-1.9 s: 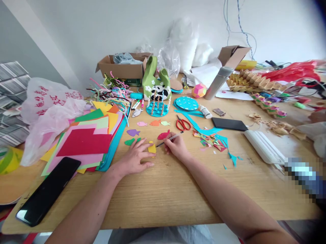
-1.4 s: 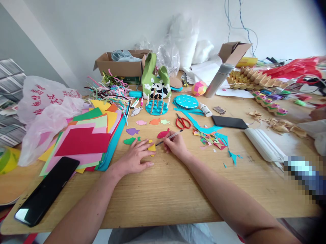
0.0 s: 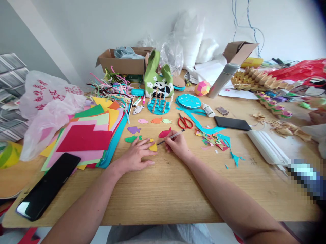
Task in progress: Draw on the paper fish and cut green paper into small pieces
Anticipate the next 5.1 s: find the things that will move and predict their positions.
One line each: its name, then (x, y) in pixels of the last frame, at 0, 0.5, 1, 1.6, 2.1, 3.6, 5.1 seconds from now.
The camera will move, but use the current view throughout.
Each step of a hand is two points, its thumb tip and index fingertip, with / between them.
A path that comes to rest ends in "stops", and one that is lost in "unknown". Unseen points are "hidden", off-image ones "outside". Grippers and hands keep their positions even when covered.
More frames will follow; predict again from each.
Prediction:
pen with black ends: (169, 138) (169, 138) (169, 139) (169, 139) (169, 139) (169, 140) (173, 144)
yellow paper fish: (153, 146) (153, 146) (153, 146) (153, 147) hidden (153, 146) (159, 149)

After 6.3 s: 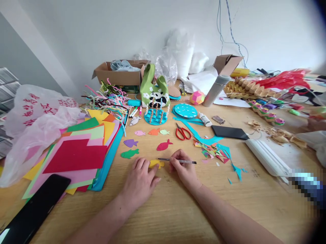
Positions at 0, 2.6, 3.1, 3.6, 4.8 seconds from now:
pen with black ends: (177, 161) (180, 162) (179, 162) (181, 162) (171, 163)
right hand: (169, 157)/(173, 161) (171, 157)/(174, 161) (171, 157)/(173, 161) (172, 158)/(175, 162) (163, 161)/(168, 164)

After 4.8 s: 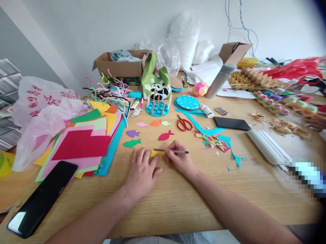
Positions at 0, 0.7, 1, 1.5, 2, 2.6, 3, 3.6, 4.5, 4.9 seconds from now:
pen with black ends: (172, 151) (174, 149) (176, 153) (175, 161) (173, 165) (177, 151) (179, 147) (171, 153) stops
left hand: (160, 168)/(159, 155) (159, 167)/(160, 154) (152, 159)/(154, 159) (156, 156)/(154, 155) (156, 157)/(155, 158) (160, 161)/(157, 163) (157, 157)/(157, 158) (160, 169)/(159, 155) stops
right hand: (165, 150)/(169, 152) (168, 146)/(173, 150) (170, 150)/(174, 154) (169, 159)/(172, 162) (165, 164)/(168, 165) (175, 147)/(177, 154) (176, 144)/(178, 148) (163, 151)/(168, 154) stops

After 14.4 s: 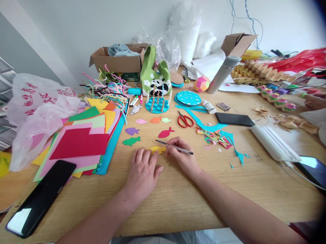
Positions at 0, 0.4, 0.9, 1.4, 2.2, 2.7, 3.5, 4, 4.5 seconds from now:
left hand: (160, 166)/(158, 153) (147, 164)/(155, 155) stops

